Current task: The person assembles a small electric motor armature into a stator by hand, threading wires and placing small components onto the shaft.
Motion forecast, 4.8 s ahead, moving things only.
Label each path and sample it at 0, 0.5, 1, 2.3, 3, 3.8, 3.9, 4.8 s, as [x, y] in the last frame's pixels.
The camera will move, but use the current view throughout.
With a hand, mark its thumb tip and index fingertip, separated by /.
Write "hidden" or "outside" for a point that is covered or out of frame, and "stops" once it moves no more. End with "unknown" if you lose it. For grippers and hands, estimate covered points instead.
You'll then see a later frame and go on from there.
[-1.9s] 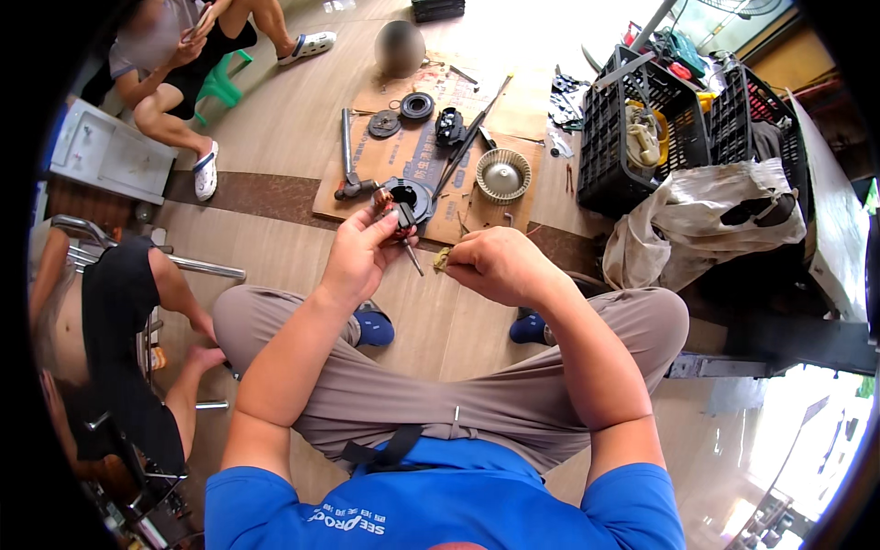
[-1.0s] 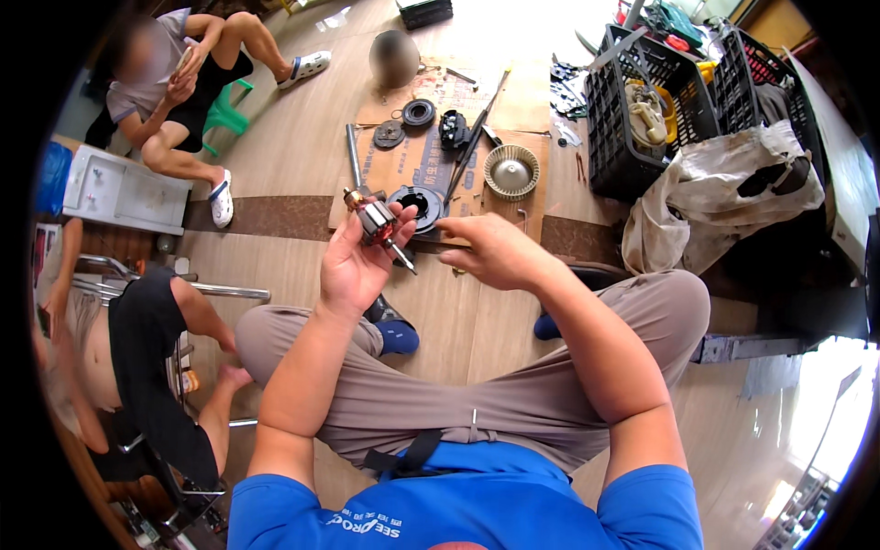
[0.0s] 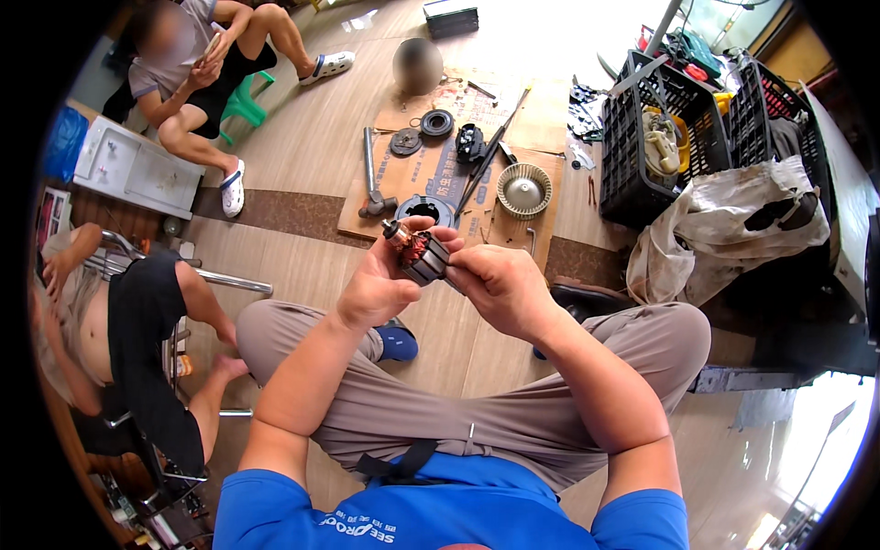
motor armature with copper windings: [425, 256] [414, 251] [420, 255] [429, 263] [438, 274] [441, 273] [447, 276] [378, 220]
left hand: [421, 287]/[430, 220] [408, 280]/[420, 221] [422, 287]/[419, 222] [403, 256]/[440, 239] [413, 260]/[459, 266] [466, 288]/[458, 258] [458, 287]/[460, 258] [357, 207]/[391, 206]
right hand: [453, 274]/[457, 269] [445, 274]/[451, 270] [454, 273]/[452, 264] [455, 271]/[464, 269] [476, 259]/[486, 260] [499, 265]/[509, 263] [501, 263]/[511, 261] [520, 260]/[529, 261]

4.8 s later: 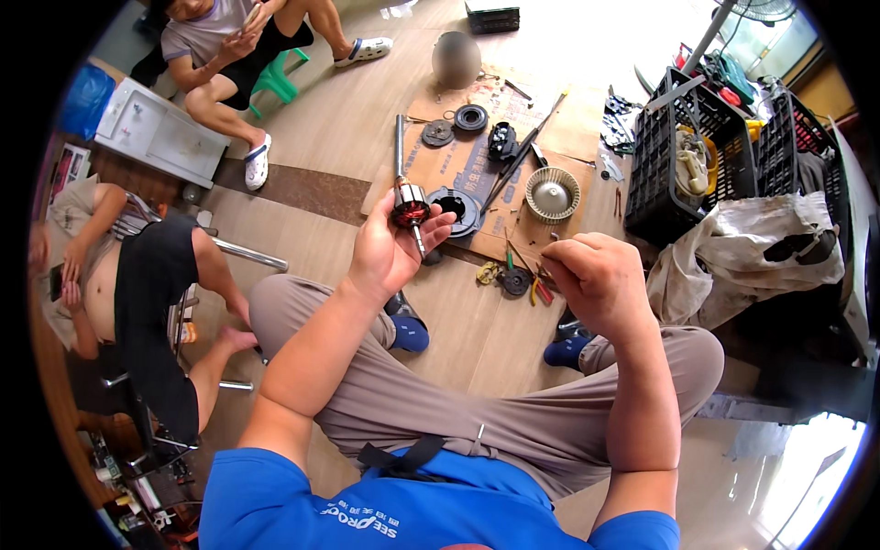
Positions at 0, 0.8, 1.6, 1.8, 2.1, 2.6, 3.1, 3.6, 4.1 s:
motor armature with copper windings: [408, 206] [431, 219] [446, 243] [431, 233] [405, 201] [380, 193] [441, 244] [445, 241] [410, 197]
thin copper wire: hidden hidden [518, 220] [509, 231] [520, 233] [538, 237] [526, 237] [512, 237] hidden
left hand: [388, 191]/[424, 194] [403, 206]/[449, 207] [464, 253]/[447, 227] [454, 239]/[430, 213] [392, 189]/[411, 192] [359, 183]/[401, 184] [412, 237]/[449, 208] [452, 254]/[447, 217] [394, 195]/[406, 184]
right hand: [551, 262]/[560, 264] [469, 252]/[473, 249] [543, 228]/[544, 223] [541, 240]/[538, 238] [554, 243]/[556, 238] [558, 243]/[564, 241] [488, 259]/[494, 257] [537, 246]/[543, 243] [528, 281]/[539, 281]

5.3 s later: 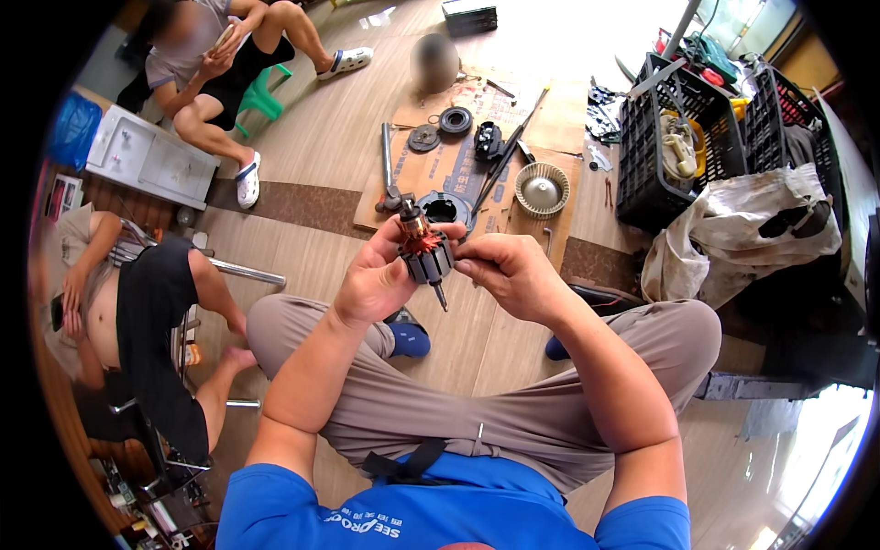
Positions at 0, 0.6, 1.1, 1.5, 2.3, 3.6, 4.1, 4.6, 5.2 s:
motor armature with copper windings: [428, 256] [423, 237] [369, 198] [428, 243] [402, 214] [442, 260] [424, 260] [424, 241] [360, 195]
thin copper wire: hidden [475, 256] [508, 237] hidden hidden hidden hidden [508, 202] hidden
left hand: [398, 266]/[429, 214] [434, 243]/[419, 214] [337, 193]/[375, 184] [396, 243]/[423, 204] [396, 213]/[393, 201] [435, 282]/[435, 225] [405, 279]/[424, 219] [432, 262]/[426, 223] [361, 196]/[349, 183]
right hand: [462, 263]/[453, 249] [498, 267]/[505, 265] [528, 243]/[532, 238] [467, 264]/[459, 229] [500, 271]/[515, 274] [454, 298]/[459, 293] [489, 249]/[481, 245] [554, 217]/[538, 198] [531, 242]/[526, 234]

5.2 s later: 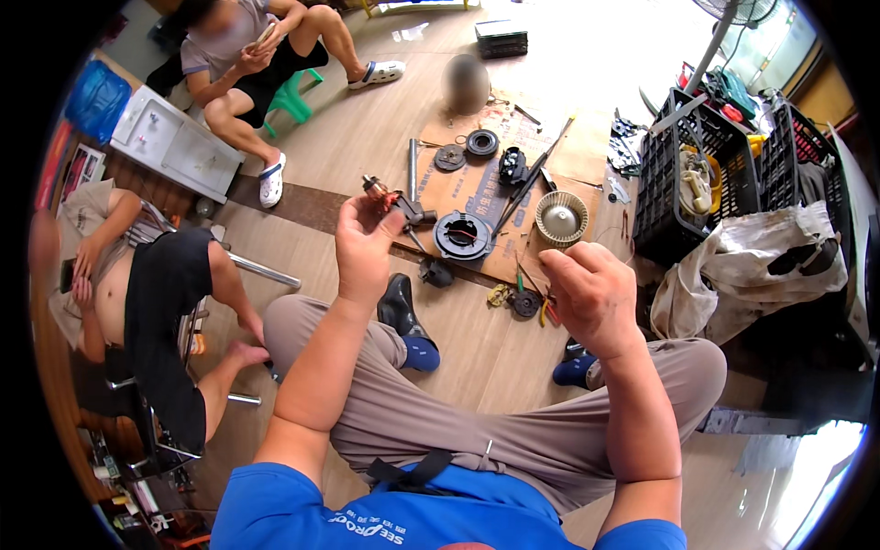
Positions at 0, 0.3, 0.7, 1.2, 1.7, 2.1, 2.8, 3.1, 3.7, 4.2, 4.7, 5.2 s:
motor armature with copper windings: [393, 208] [370, 201] [327, 187] [449, 268] [459, 291] [408, 226] [447, 268] [460, 293] [461, 270] [456, 275] [409, 226] [310, 215]
thin copper wire: hidden hidden hidden hidden hidden hidden hidden hidden [518, 259] [514, 259] [585, 222] [633, 197]
left hand: [394, 209]/[383, 195] [336, 194]/[365, 182] [298, 192]/[316, 172] [430, 275]/[435, 228] [449, 296]/[460, 260] [391, 218]/[406, 211] [418, 268]/[449, 232] [444, 305]/[462, 257] [462, 300]/[455, 249] [447, 280]/[455, 241] [425, 237]/[414, 210] [322, 211]/[314, 195]
right hand: [555, 269]/[551, 260] [578, 251]/[576, 243] [606, 263]/[607, 238] [463, 285]/[459, 273] [528, 258]/[519, 247] [537, 288]/[529, 285] [487, 303]/[493, 262] [501, 280]/[502, 277] [540, 266]/[543, 263] [539, 269]/[540, 267] [566, 254]/[572, 258] [658, 212]/[660, 197]

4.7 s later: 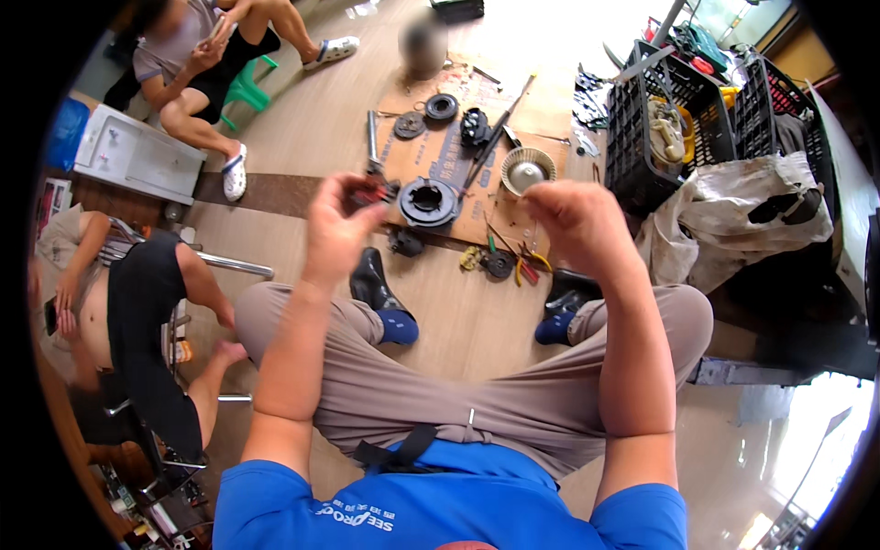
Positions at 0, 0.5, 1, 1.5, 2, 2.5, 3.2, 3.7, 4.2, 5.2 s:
motor armature with copper windings: [364, 197] [266, 200] [348, 201] [368, 222] [355, 198] [417, 222] [431, 226] [418, 218] stops
yellow-handled cutting pliers: [528, 258] [528, 258] [528, 258] [522, 271] [501, 234] [476, 176] [463, 237] [465, 214] [461, 208] [458, 213]
thin copper wire: [549, 173] [600, 145] hidden hidden hidden hidden hidden hidden hidden hidden
left hand: [382, 205]/[368, 179] [276, 194]/[268, 179] [363, 208]/[346, 195] [356, 203]/[360, 195] [330, 180]/[364, 175] [394, 187]/[444, 186] [399, 202]/[439, 202] [390, 195]/[420, 196] [396, 198]/[420, 197] [412, 206]/[415, 209]
right hand: [530, 207]/[538, 210] [628, 159]/[629, 143] [482, 289]/[483, 282] [537, 257]/[539, 260] [511, 233]/[514, 227] [491, 184]/[491, 180] [452, 201]/[438, 205] [469, 228]/[471, 194] [471, 223]/[474, 194] [470, 222]/[470, 204]

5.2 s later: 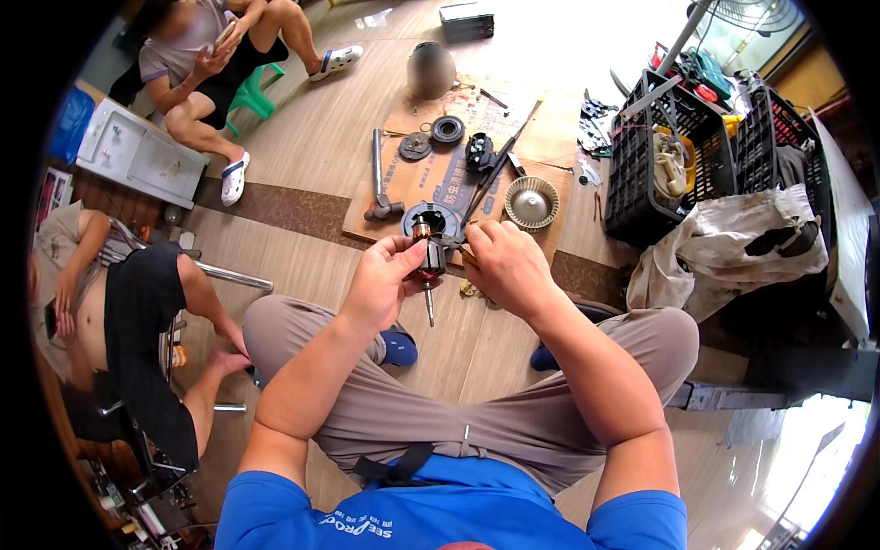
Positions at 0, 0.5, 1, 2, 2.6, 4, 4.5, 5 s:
motor armature with copper windings: [428, 257] [426, 285] [425, 281] [427, 302] [434, 300] stops
yellow-handled cutting pliers: [463, 250] [455, 275] [481, 292] [519, 316] stops
thin copper wire: hidden hidden hidden hidden hidden [579, 135] [533, 155] hidden
left hand: [419, 241]/[421, 242] [420, 261]/[427, 271] [436, 271]/[426, 270] [439, 300]/[420, 296] [535, 210]/[519, 180] [342, 141]/[341, 143] [247, 179]/[249, 186] [401, 193]/[395, 192]
right hand: [474, 258]/[476, 241] [461, 285]/[468, 274] [532, 314]/[531, 305] [585, 221]/[587, 217] [560, 155]/[559, 156] [765, 166]/[757, 159] [782, 202]/[777, 196] [540, 173]/[555, 130]

